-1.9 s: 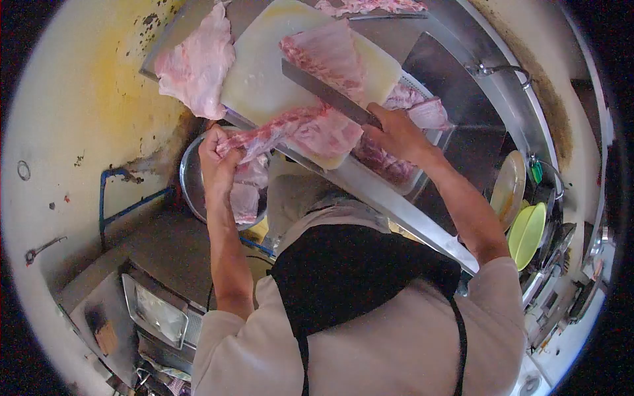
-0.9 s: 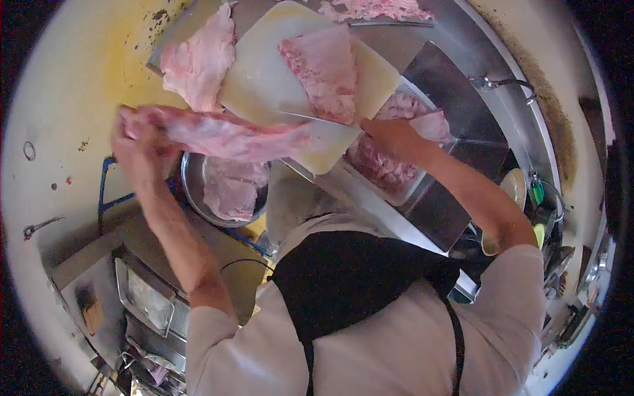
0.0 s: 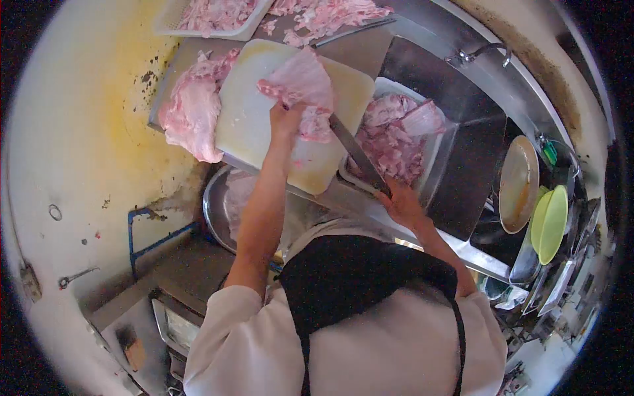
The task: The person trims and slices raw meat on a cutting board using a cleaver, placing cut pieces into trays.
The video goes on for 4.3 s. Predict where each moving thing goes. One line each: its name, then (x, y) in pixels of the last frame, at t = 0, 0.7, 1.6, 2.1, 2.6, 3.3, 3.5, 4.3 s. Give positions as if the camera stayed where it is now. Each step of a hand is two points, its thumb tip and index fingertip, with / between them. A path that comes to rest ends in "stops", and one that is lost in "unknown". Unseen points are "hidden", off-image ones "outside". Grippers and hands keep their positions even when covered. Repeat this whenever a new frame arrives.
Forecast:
steel cleaver: (359, 155) (298, 159) (255, 128) (316, 184) (403, 194) (453, 199) (450, 191) (343, 142)
triangular pork rib slab: (302, 87) (299, 99) (299, 99) (299, 99) (312, 110) (404, 108) (395, 112) (395, 112)
long strip of lean pork: (203, 89) (203, 89) (203, 89) (203, 89) (203, 89) (203, 89) (203, 89) (216, 96)
left hand: (305, 105)/(297, 96) (235, 122)/(234, 122) (250, 137)/(247, 131) (211, 39)/(211, 36) (303, 110)/(306, 100) (393, 91)/(388, 83) (351, 67)/(352, 66) (214, 62)/(215, 60)
right hand: (380, 194)/(384, 175) (320, 200)/(327, 183) (272, 164)/(280, 151) (333, 228)/(343, 222) (387, 235)/(393, 234) (434, 226)/(431, 228) (432, 219)/(430, 221) (345, 188)/(360, 175)

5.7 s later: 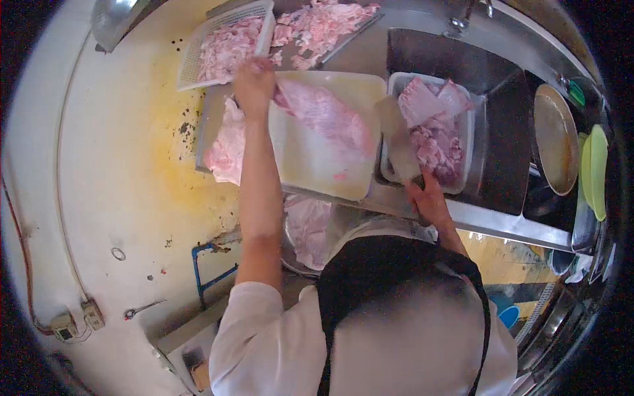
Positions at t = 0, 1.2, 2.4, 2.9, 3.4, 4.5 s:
steel cleaver: (399, 144) (454, 153) (394, 106) (372, 144) (354, 152) (314, 156)
long strip of lean pork: (322, 113) (380, 95) (354, 118) (357, 106) (356, 108) (352, 113)
left hand: (262, 64)/(261, 64) (362, 78)/(380, 67) (364, 99)/(366, 87) (340, 89)/(341, 86) (309, 78)/(314, 81) (233, 89)/(236, 96)
right hand: (408, 184)/(412, 174) (451, 190)/(452, 185) (396, 139)/(396, 136) (385, 181)/(385, 179) (368, 189)/(371, 185) (325, 186)/(331, 175)

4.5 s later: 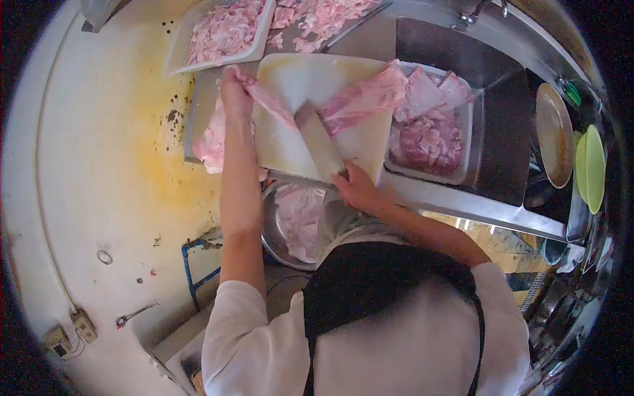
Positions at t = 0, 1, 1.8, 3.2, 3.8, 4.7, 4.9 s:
steel cleaver: (321, 144) (420, 123) (422, 121) (392, 128) (404, 134) (380, 141) (369, 124)
long strip of lean pork: (363, 99) (372, 96) (380, 95) (373, 106) (384, 98) (374, 105) (391, 101)
thick fatty pork trimming: (266, 99) (241, 126) stops
left hand: (234, 68)/(237, 76) (360, 106)/(355, 83) (393, 94)/(385, 90) (358, 69)/(363, 77) (359, 105)/(354, 98) (344, 112)/(339, 109) (344, 111)/(343, 109)
right hand: (333, 175)/(338, 164) (419, 163)/(420, 163) (411, 150)/(410, 152) (389, 168)/(389, 165) (406, 178)/(403, 168) (377, 181)/(378, 179) (365, 163)/(366, 159)

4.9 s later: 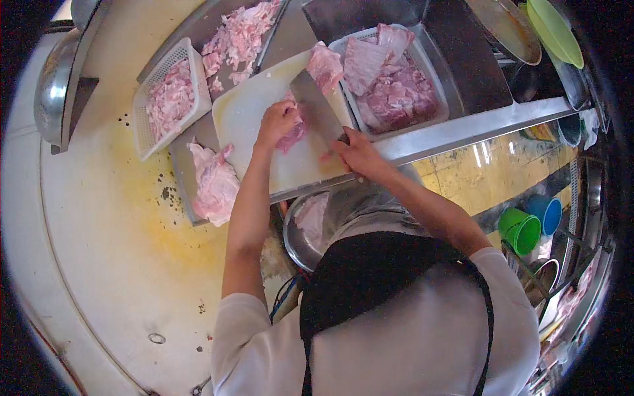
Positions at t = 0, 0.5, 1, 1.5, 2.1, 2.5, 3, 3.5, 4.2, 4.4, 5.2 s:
steel cleaver: (318, 109) (305, 112) (295, 127) (353, 111) (440, 90) (413, 84) (394, 70) (331, 102) (306, 111) (314, 126) (295, 126)
long strip of lean pork: (319, 77) (311, 85) (297, 88) (297, 88) (324, 84) (295, 55) (303, 78) (300, 75) (304, 76) (298, 81) (297, 80)
ragged pink pork trimming: hidden (280, 118) (261, 131) (140, 93) hidden hidden hidden hidden hidden hidden hidden
thin fatty pork trimming: hidden hidden hidden hidden hidden hidden hidden hidden (282, 133) (280, 134) (269, 138)
left hand: (295, 112)/(294, 111) (276, 118)/(277, 122) (248, 121)/(257, 122) (116, 100)/(109, 63) (339, 47)/(331, 40) (269, 4)/(268, 3) (259, 144)/(258, 143) (291, 109)/(287, 108) (276, 116)/(278, 116) (272, 114)/(276, 116) (251, 128)/(255, 130)
right hand: (333, 145)/(334, 142) (319, 146)/(323, 145) (311, 159)/(316, 161) (383, 149)/(380, 140) (450, 126)/(447, 127) (431, 118)/(429, 120) (412, 106)/(411, 107) (361, 135)/(361, 130) (333, 135)/(332, 132) (339, 157)/(340, 150) (324, 147)/(320, 139)

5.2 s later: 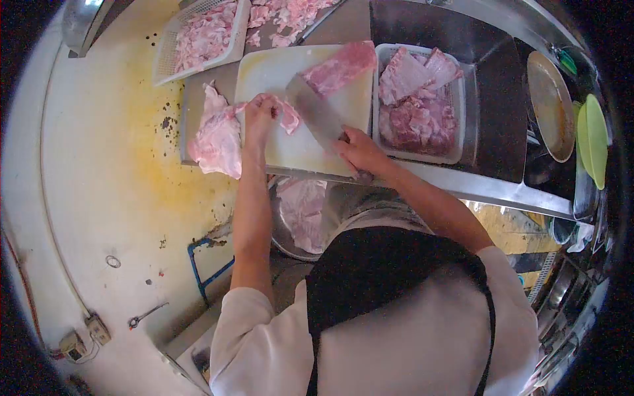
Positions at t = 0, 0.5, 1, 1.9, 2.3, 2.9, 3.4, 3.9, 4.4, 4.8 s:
steel cleaver: (315, 113) (307, 124) (305, 136) (339, 143) (338, 113) (324, 117) (311, 114) (306, 125) (315, 128) (291, 149)
long strip of lean pork: (339, 69) (339, 69) (322, 81) (322, 82) (331, 72) (332, 74) (328, 77) (328, 77) (324, 78) (322, 82)
thin fatty pork trimming: (285, 114) (269, 117) (279, 129) hidden hidden hidden hidden hidden hidden hidden
small pork scrap: hidden hidden hidden hidden hidden (289, 82) (267, 78) (253, 85) (276, 109) hidden
left hand: (273, 98)/(276, 101) (252, 109)/(254, 109) (279, 134)/(275, 129) (237, 74)/(233, 65) (304, 85)/(306, 76) (284, 77)/(284, 81) (268, 72)/(271, 79) (243, 76)/(248, 78) (279, 112)/(278, 109) (248, 103)/(252, 105)
right hand: (334, 145)/(333, 135) (327, 154)/(329, 149) (334, 166)/(336, 151) (363, 183)/(370, 174) (348, 154)/(349, 148) (337, 155)/(340, 153) (327, 149)/(331, 144) (325, 157)/(331, 153) (330, 163)/(338, 153) (312, 178)/(320, 170)

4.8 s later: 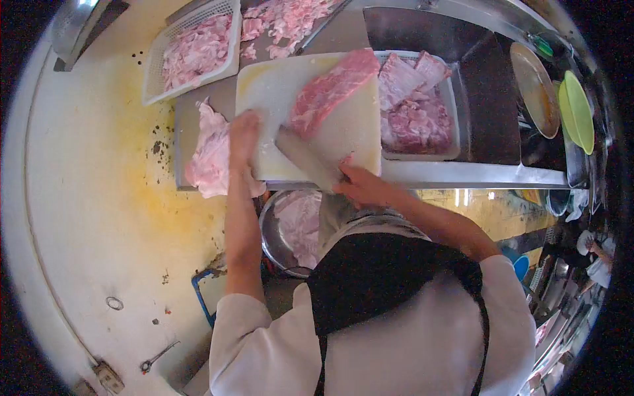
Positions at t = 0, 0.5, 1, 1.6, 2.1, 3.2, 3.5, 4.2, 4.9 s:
steel cleaver: (308, 160) (400, 128) (485, 153) (462, 120) (379, 130) (363, 146) (345, 129) (320, 111) (294, 104)
long strip of lean pork: (334, 89) (334, 89) (364, 91) (428, 122) stops
thick fatty pork trimming: (218, 145) (218, 145) (218, 145) (218, 145) (231, 148) (274, 125) (307, 114) stops
left hand: (255, 116)/(257, 118) (235, 16)/(241, 15) (384, 90)/(377, 89) (317, 94)/(317, 87) (234, 136)/(234, 128) (270, 109)/(274, 102) (286, 112)/(280, 110) (275, 124)/(276, 122) (290, 108)/(283, 111)
right hand: (335, 188)/(339, 179) (406, 172)/(405, 172) (476, 181)/(473, 183) (461, 151)/(460, 154) (403, 170)/(405, 155) (391, 185)/(395, 171) (370, 170)/(375, 158) (348, 145)/(350, 129) (327, 133)/(335, 123)

